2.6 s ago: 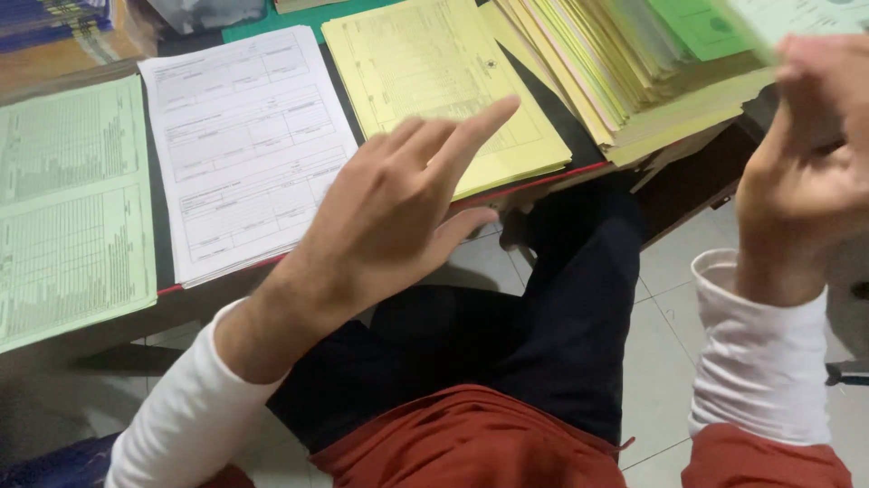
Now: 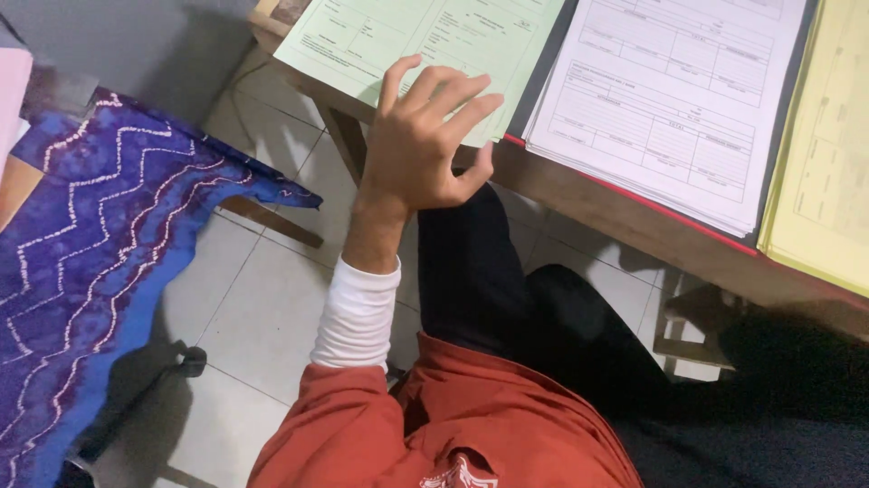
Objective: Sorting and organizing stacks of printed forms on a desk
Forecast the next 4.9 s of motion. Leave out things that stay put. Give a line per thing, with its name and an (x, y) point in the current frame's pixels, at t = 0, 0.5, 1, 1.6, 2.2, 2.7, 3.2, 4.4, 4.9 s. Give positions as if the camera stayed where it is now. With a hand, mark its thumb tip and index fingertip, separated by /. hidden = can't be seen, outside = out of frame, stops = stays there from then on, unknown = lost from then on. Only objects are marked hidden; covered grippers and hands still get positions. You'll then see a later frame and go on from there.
green Surat Jalan form: hidden hidden hidden (826, 301) (787, 289) (833, 306) (847, 284) (706, 221) (479, 93)
left hand: (486, 147)/(496, 101) (531, 122)/(524, 82) (630, 232)/(639, 218) (651, 245)/(670, 248) (730, 361)/(733, 353) (679, 314)/(648, 243) (611, 248)/(606, 203) (566, 205)/(551, 169) (332, 92)/(324, 67)

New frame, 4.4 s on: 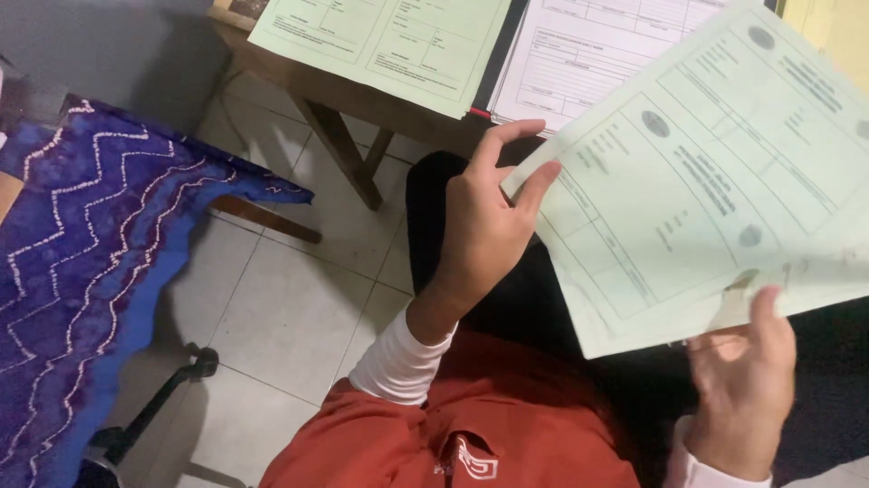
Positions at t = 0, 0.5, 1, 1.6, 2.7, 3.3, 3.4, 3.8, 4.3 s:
green Surat Jalan form: (706, 176) (460, 60) outside stops
green four-panel form: hidden (737, 224) (736, 226) (744, 220) (746, 220) (740, 233) (742, 243) (763, 220) (684, 198)
left hand: (557, 168)/(539, 132) (308, 69)/(297, 43) (253, 17)/outside (279, 34)/(295, 1) (250, 19)/(264, 29) (290, 18)/(216, 2) (396, 95)/(264, 32) (657, 233)/(667, 210) (620, 184)/(620, 176)
right hand: (786, 283)/(745, 272) (798, 277)/(767, 258) (783, 292)/(760, 261) (770, 289)/(780, 252) (771, 292)/(781, 281) (757, 313)/(780, 277) (773, 334)/(792, 254) (753, 329)/(803, 270) (791, 308)/(781, 257)

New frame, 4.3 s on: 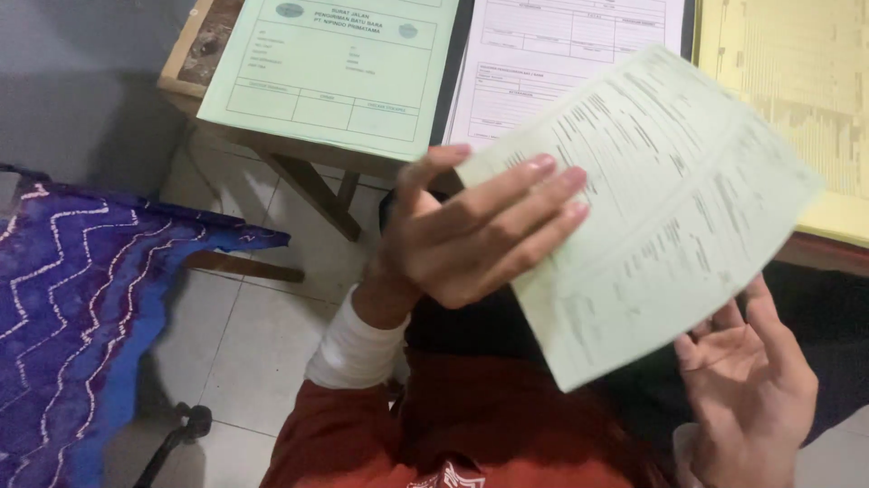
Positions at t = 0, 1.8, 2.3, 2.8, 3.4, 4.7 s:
green four-panel form: (638, 210) (352, 32) stops
green four-panel form: hidden hidden hidden hidden outside (737, 215)
left hand: (571, 212)/(568, 209) (380, 177)/(354, 119) (384, 153)/(358, 103) (599, 239)/(602, 217) (702, 276)/(682, 187) (573, 235)/(562, 212)
right hand: (751, 303)/(735, 254) (791, 321)/(800, 294) unknown

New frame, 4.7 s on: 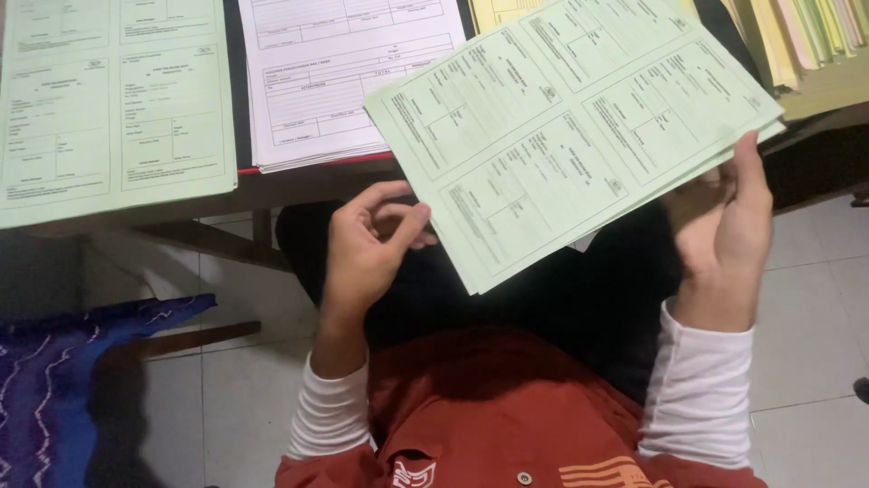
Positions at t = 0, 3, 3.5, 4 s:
green four-panel form: (570, 129) (98, 128) stops
left hand: (421, 207)/(411, 187) (405, 353)/(386, 251) (79, 232)/outside (107, 193)/(81, 168)

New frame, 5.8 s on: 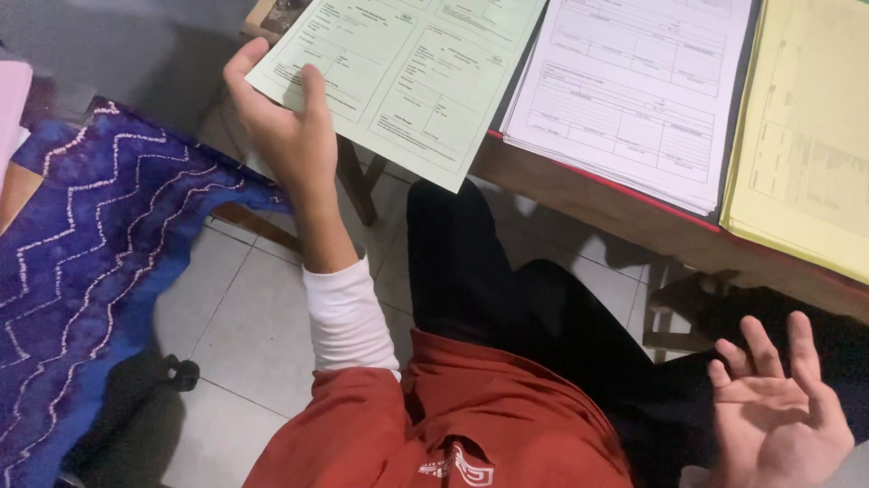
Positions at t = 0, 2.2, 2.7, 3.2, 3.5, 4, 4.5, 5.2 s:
green four-panel form: (405, 61) (395, 5) (395, 5) (395, 5) (395, 5) (395, 5) hidden hidden
green four-panel form: hidden hidden outside (820, 294) (808, 284) (469, 40) (394, 27) (404, 23)
left hand: (304, 74)/(262, 47) (525, 156)/(519, 139) (671, 213)/(683, 200) (701, 204)/(725, 185) (692, 162)/(682, 176) (346, 48)/(351, 43) (441, 83)/(443, 90) (404, 112)/(423, 88)
right hand: (804, 372)/(797, 318) outside outside outside/(829, 456) outside/(840, 474) (795, 336)/(779, 341) (664, 305)/(666, 294) (652, 305)/(652, 294)

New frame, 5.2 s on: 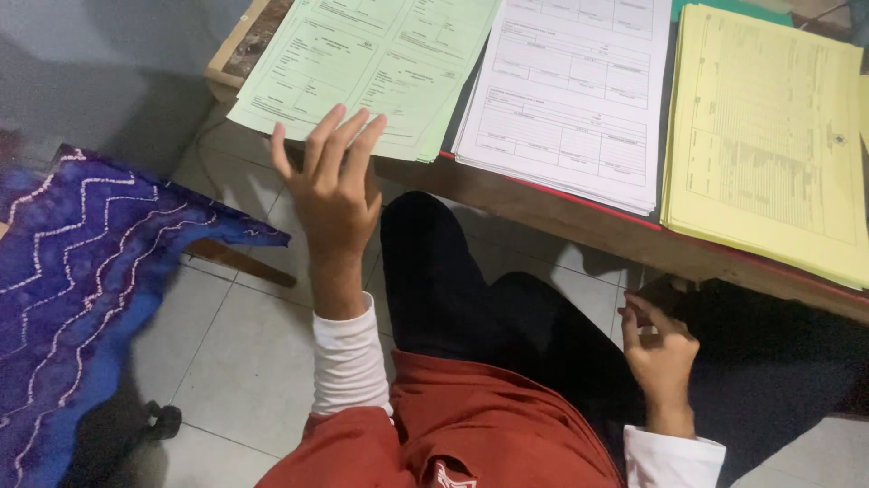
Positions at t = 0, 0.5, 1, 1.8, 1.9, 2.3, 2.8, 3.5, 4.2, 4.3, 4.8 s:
green four-panel form: (369, 61) (371, 42) (371, 42) (371, 42) (371, 42) (371, 42) (371, 42) hidden hidden hidden hidden
green four-panel form: hidden hidden outside outside outside (825, 190) (674, 272) (346, 92) (367, 63) stops
left hand: (368, 142)/(385, 120) (406, 148)/(404, 113) (447, 168)/(428, 127) (520, 203)/(510, 172) (523, 201)/(516, 174) (557, 224)/(522, 147) (533, 215)/(531, 169) (295, 139)/(300, 119) (366, 139)/(365, 108) (368, 134)/(366, 107) (444, 175)/(433, 144)
right hand: (627, 308)/(625, 298) (649, 311)/(646, 301) outside outside outside outside outside (702, 315)/(723, 303) (734, 312)/(750, 301) (824, 327)/(822, 314) outside

